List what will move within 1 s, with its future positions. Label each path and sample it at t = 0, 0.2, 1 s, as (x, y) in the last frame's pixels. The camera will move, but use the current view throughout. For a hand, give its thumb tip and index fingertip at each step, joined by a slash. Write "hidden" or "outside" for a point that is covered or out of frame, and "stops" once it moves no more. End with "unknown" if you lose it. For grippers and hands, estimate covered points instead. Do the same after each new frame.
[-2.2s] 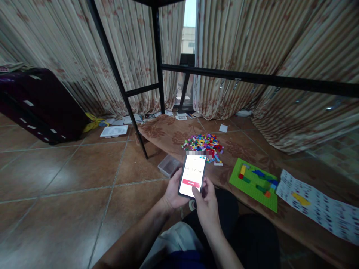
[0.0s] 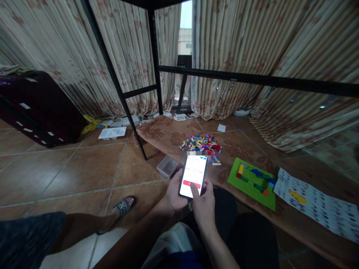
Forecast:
smartphone with lit screen: (192, 176) (192, 175) (181, 162)
left hand: (185, 169)/(200, 170) (184, 169)/(199, 170) (179, 160)/(190, 159)
right hand: (193, 184)/(200, 177) (192, 184)/(202, 176) (210, 190)/(210, 182)

